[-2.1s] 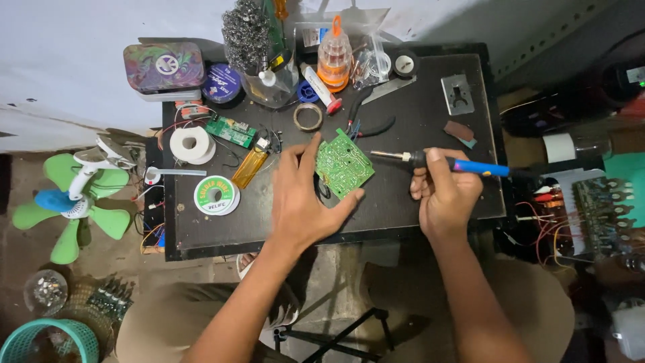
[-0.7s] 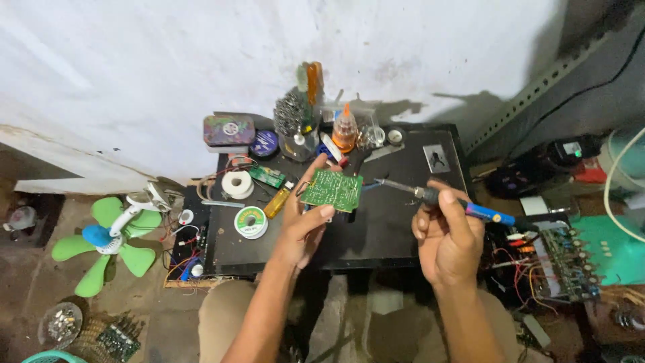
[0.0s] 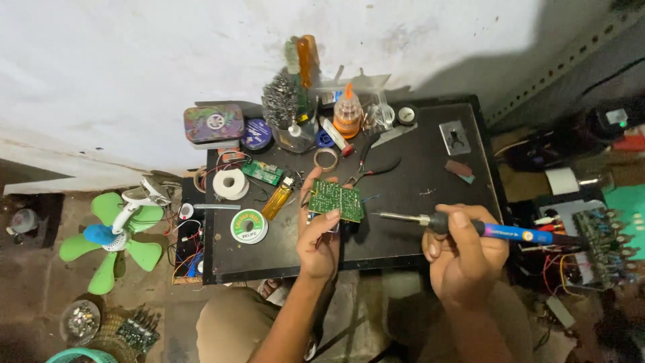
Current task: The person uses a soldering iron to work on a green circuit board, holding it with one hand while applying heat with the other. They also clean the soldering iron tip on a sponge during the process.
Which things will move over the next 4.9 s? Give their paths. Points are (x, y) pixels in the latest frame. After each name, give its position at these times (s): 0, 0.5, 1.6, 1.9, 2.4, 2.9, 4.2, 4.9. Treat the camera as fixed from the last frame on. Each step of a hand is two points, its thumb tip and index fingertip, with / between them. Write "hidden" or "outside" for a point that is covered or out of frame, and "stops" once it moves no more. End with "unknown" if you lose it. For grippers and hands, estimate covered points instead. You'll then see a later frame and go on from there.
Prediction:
green circuit board with heatsink: (336, 202) (333, 201) (349, 189) (358, 188) (368, 189) stops
blue-handled soldering iron: (466, 227) (465, 233) (470, 194) (446, 191) (438, 197) (436, 195) stops
left hand: (331, 216)/(335, 205) (342, 213)/(309, 173) (346, 221)/(366, 150) (339, 214)/(362, 155) (339, 225)/(398, 150) (338, 223)/(397, 150) (336, 222)/(399, 151) (342, 226)/(402, 154)
right hand: (456, 216)/(440, 216) (448, 221)/(434, 220) (459, 178)/(452, 197) (431, 175)/(433, 192) (424, 182)/(424, 200) (424, 178)/(424, 197) (424, 176)/(430, 195) (424, 175)/(432, 198)

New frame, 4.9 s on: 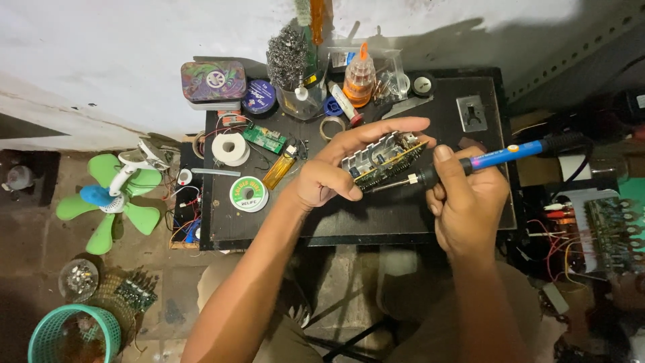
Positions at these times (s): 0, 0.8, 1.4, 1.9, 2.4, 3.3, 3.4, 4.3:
green circuit board with heatsink: (384, 161) (383, 160) (388, 162) (386, 158) (385, 160) (387, 160) (388, 161) (377, 149)
blue-handled soldering iron: (455, 168) (454, 167) (457, 167) (454, 170) (461, 170) (460, 169) (461, 169) (476, 185)
left hand: (352, 197)/(422, 123) (349, 197)/(422, 121) (354, 198)/(425, 125) (353, 195)/(424, 120) (350, 194)/(424, 120) (355, 195)/(425, 120) (357, 194)/(426, 121) (338, 152)/(335, 153)
right hand: (442, 149)/(448, 175) (444, 149)/(449, 171) (442, 149)/(448, 174) (435, 153)/(443, 180) (449, 149)/(453, 175) (444, 150)/(450, 177) (442, 152)/(447, 177) (461, 169)/(451, 180)

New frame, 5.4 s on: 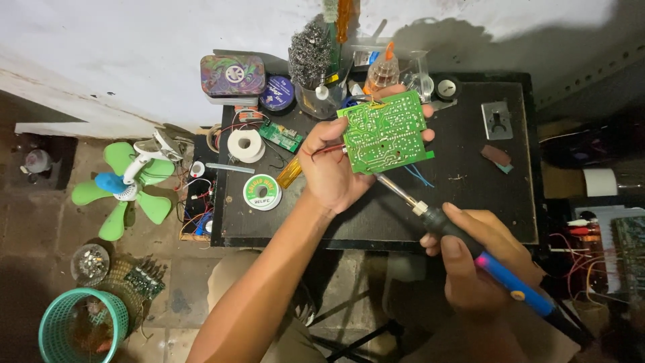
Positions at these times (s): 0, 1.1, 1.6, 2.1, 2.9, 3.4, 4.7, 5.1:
green circuit board with heatsink: (383, 132) (394, 134) (385, 188) (371, 199) (371, 192) stops
blue-handled soldering iron: (472, 249) (504, 232) (519, 227) (471, 236) (473, 225) (466, 228) stops
left hand: (343, 124)/(405, 92) (375, 152)/(404, 82) (402, 218)/(367, 166) (394, 223)/(349, 184) (392, 217)/(348, 171) stops
right hand: (449, 233)/(447, 207) (489, 223)/(487, 198) (504, 215)/(512, 198) (456, 222)/(458, 217) (463, 216)/(460, 214) (454, 216)/(451, 216) stops

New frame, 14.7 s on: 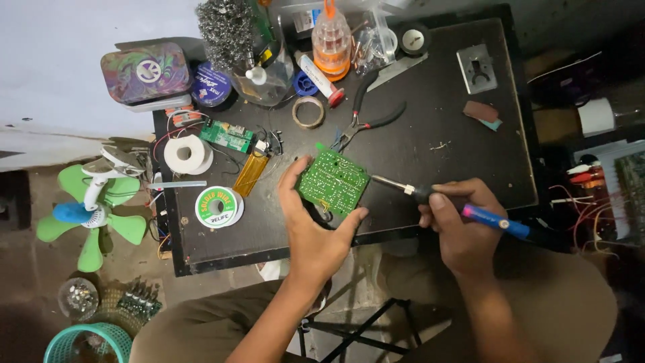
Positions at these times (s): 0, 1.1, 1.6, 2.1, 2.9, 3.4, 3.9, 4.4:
green circuit board with heatsink: (334, 183) (335, 181) (333, 181) (335, 180) (348, 182) stops
blue-handled soldering iron: (451, 206) (452, 202) (443, 208) (459, 187) (464, 167) stops
left hand: (362, 211)/(302, 160) (364, 208)/(301, 160) (364, 208)/(299, 161) (364, 214)/(303, 151) (354, 210)/(329, 148) stops
right hand: (437, 195)/(434, 193) (438, 191)/(434, 187) (427, 196)/(428, 193) (437, 185)/(437, 166) (453, 154)/(446, 171) (447, 153)/(442, 171) stops

